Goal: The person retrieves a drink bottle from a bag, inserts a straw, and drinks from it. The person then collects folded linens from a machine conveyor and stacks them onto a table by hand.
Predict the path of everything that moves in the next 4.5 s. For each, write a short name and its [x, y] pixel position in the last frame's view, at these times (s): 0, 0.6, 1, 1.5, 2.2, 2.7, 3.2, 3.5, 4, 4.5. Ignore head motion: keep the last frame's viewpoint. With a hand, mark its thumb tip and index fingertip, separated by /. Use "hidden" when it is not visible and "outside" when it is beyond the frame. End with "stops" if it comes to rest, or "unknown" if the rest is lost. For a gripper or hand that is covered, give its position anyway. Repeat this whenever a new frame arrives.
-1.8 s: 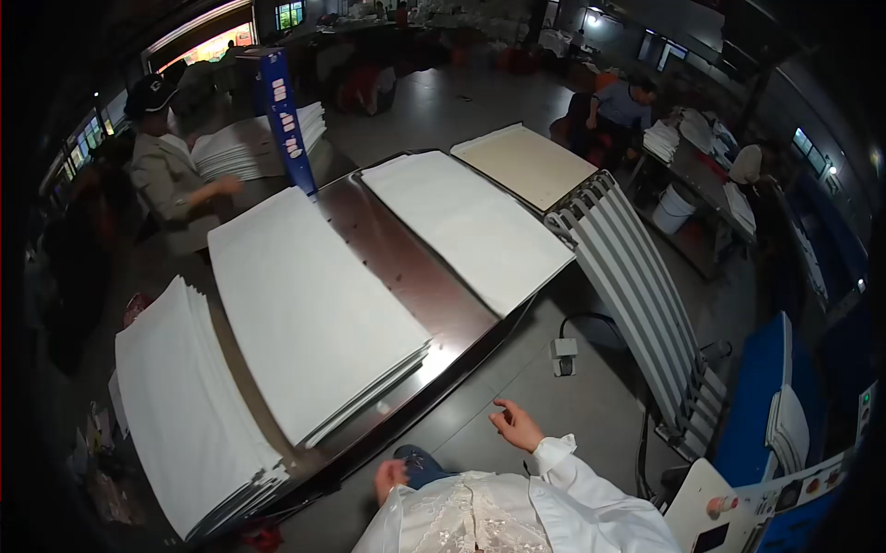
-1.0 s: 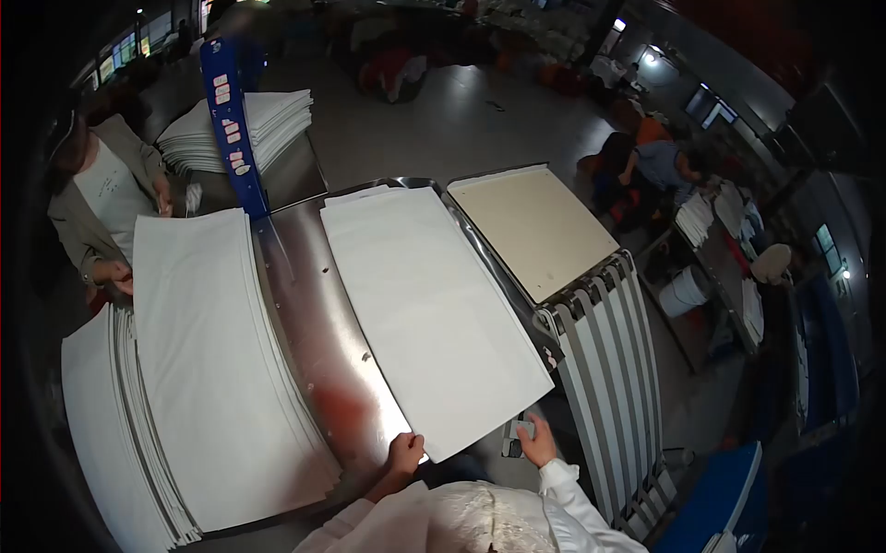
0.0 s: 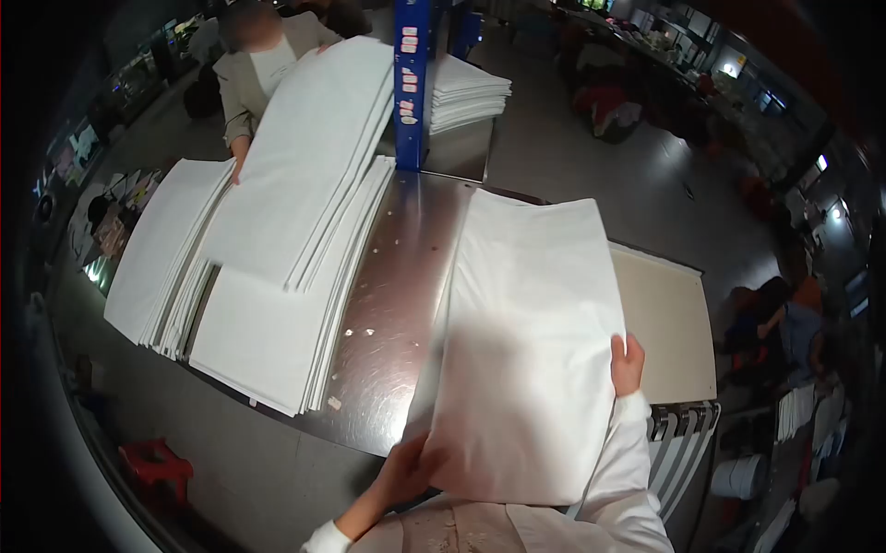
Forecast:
bundle of folded white linens: [526, 346] [505, 337] [514, 332] [388, 282] [283, 273] [283, 261] [319, 287] stops
left hand: [444, 447]/[448, 446] [434, 455]/[429, 449] [485, 432]/[496, 419] [193, 392]/[220, 388] [196, 337]/[198, 345] [198, 327]/[203, 333] unknown
right hand: [610, 339]/[608, 336] [568, 382]/[573, 385] [578, 351]/[555, 348] [445, 218]/[453, 188] [339, 271]/[368, 276] [322, 293]/[345, 288] unknown

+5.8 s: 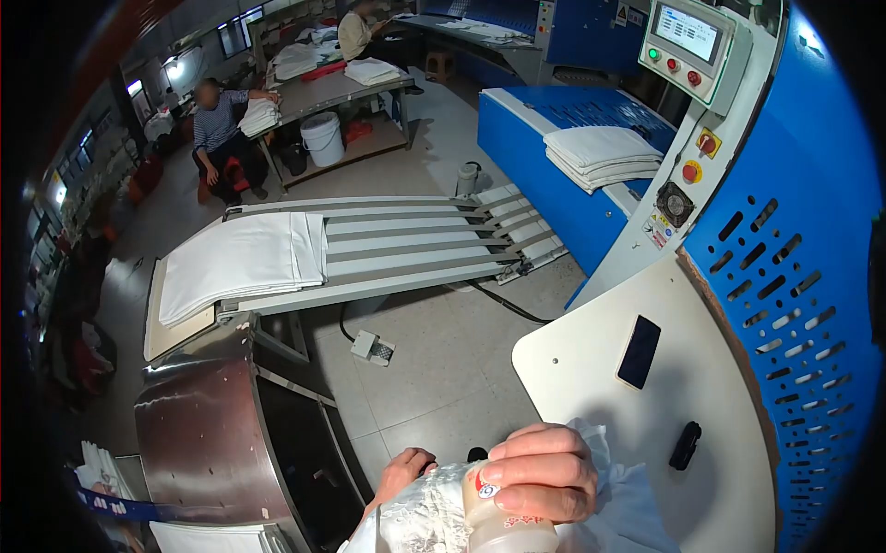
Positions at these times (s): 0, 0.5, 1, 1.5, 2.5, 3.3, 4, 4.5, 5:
small plastic drink bottle with red top: [504, 514] [547, 498] [579, 495] [599, 477] [652, 422] [590, 347] hidden hidden hidden
folded white linens: [242, 260] [242, 260] [242, 260] [242, 260] [242, 260] [242, 260] [242, 260] [204, 282] [192, 282]
left hand: [436, 469]/[432, 463] [445, 470]/[440, 466] [451, 469]/[446, 463] [456, 465]/[453, 460] [492, 449]/[489, 443] [402, 409]/[401, 405] [218, 365]/[223, 362] [177, 303]/[174, 302] [172, 304]/[168, 311]
right hand: [471, 502]/[495, 494] [484, 490]/[527, 478] [505, 490]/[558, 478] [531, 468]/[583, 465] [612, 426]/[644, 386] [576, 379]/[604, 373] [245, 296]/[245, 288] [206, 244]/[204, 232] [189, 253]/[194, 243]

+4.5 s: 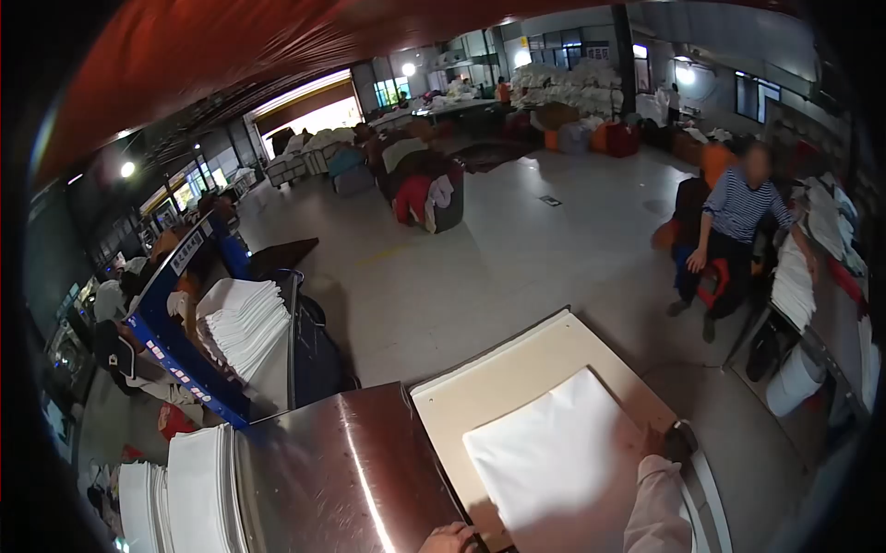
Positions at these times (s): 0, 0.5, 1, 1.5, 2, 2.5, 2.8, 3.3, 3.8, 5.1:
folded white linens: [561, 470] [559, 467] [441, 544] [318, 536] [309, 540] [312, 540] [312, 542] [275, 543] [146, 524] [207, 531]
left hand: [473, 546]/[476, 530] [499, 442]/[489, 427] outside outside outside outside outside unknown
right hand: [621, 451]/[640, 427] [594, 440]/[616, 417] [365, 542]/[373, 516] outside outside outside outside [320, 528]/[336, 521] [94, 445]/[100, 446] outside

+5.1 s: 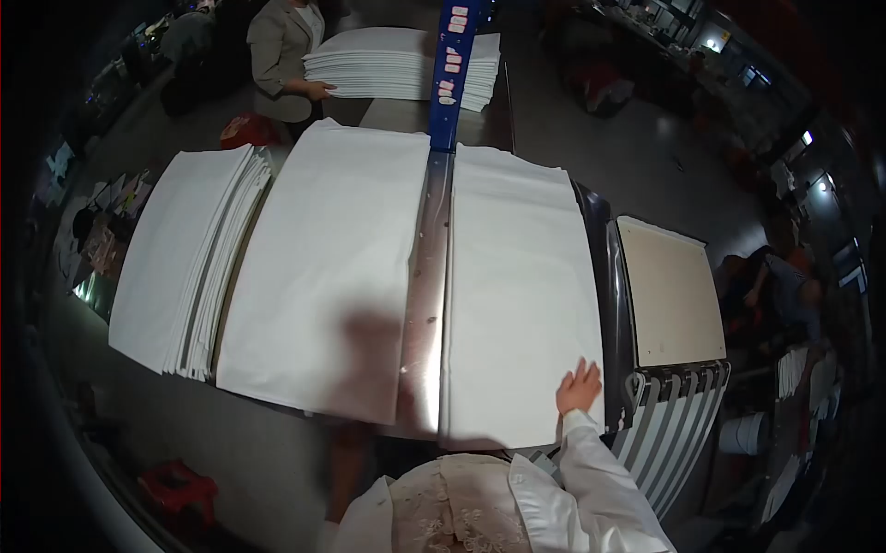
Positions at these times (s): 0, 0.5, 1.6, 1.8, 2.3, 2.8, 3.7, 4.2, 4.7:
folded white linens: [523, 297] [528, 295] [172, 264] [174, 263] [172, 254] stops
folded white linens: hidden hidden [487, 260] [487, 260] [487, 260] [522, 299] [519, 270] [374, 257] [331, 263]
left hand: [355, 432]/[350, 428] [500, 425]/[488, 420] [122, 338]/[123, 340] [112, 332]/[116, 334] [145, 385]/[150, 389] [448, 426]/[439, 420] [505, 372]/[518, 359] [183, 366]/[197, 347] [220, 357]/[225, 357]
right hand: [569, 376]/[585, 359] [599, 388]/[613, 378] [207, 226]/[214, 227] [219, 226]/[223, 230] [368, 285]/[385, 266] [580, 398]/[602, 389] [559, 335]/[554, 338] [447, 144]/[442, 133] [407, 274]/[415, 289]

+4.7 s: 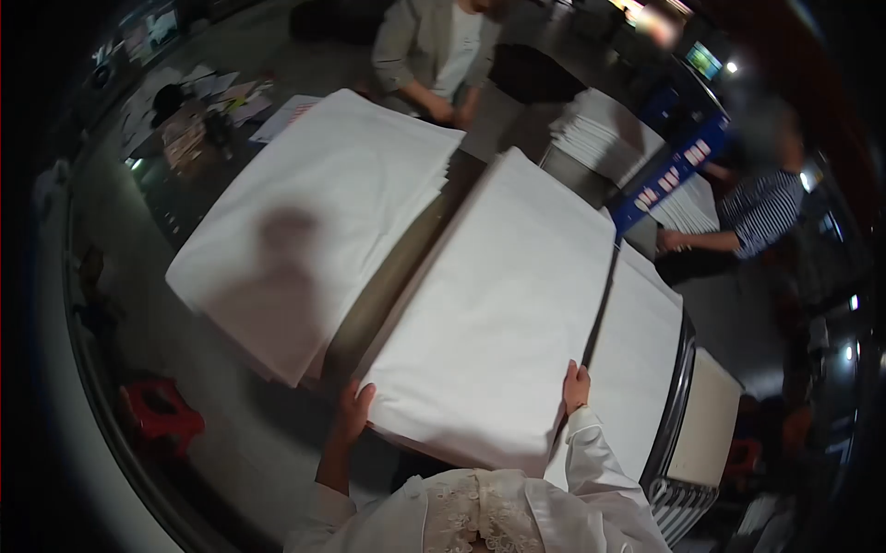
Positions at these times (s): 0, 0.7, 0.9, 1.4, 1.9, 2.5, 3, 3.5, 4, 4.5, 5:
folded white linens: [634, 359] [634, 359] [621, 399] [660, 399] [542, 320] [286, 223] [286, 221] [315, 218] stops
folded white linens: hidden hidden hidden hidden hidden hidden hidden [635, 397] [630, 399] [653, 384] [601, 372]
left hand: [368, 387]/[365, 383] [494, 478]/[490, 476] [536, 481]/[525, 477] [675, 492]/[670, 492] [332, 471]/[382, 452] [181, 262]/[171, 271] [183, 261]/[179, 273] [312, 403]/[308, 397] [526, 495]/[515, 493] [665, 487]/[653, 479] [612, 480]/[621, 453]
right hand: [573, 361]/[570, 374] [631, 472]/[643, 462] [634, 474]/[647, 465] [650, 465]/[637, 464] [590, 312]/[592, 295] [379, 206]/[389, 213] [379, 227]/[385, 232] [603, 430]/[621, 425] [628, 480]/[636, 479] [615, 478]/[607, 478] [663, 338]/[658, 326]

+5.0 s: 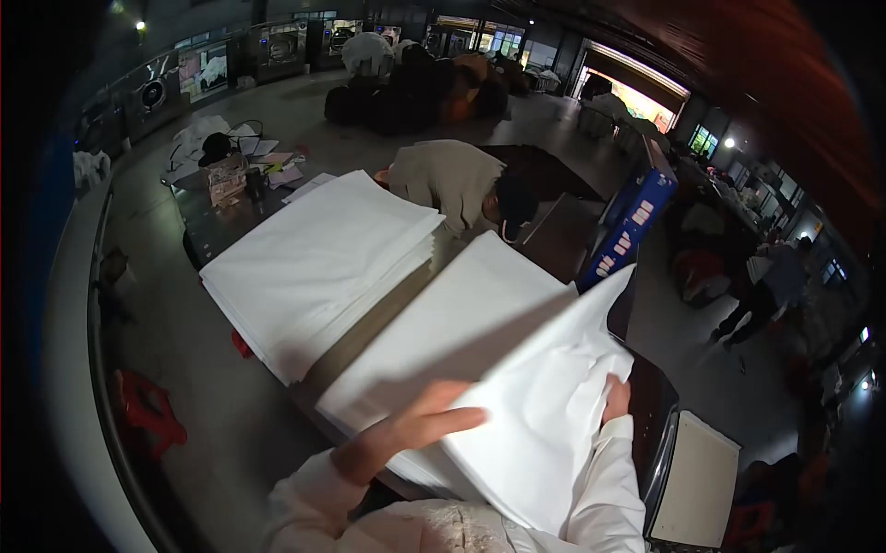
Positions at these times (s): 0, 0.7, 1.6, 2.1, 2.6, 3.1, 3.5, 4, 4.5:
folded white linens: [547, 408] [505, 346] [460, 366] [491, 374] [491, 374] hidden hidden hidden hidden
left hand: [482, 416]/[500, 405] [388, 354]/[396, 347] [339, 395]/[343, 401] unknown
right hand: [609, 375]/[606, 367] [569, 266]/[569, 269] [509, 423]/[505, 429] unknown

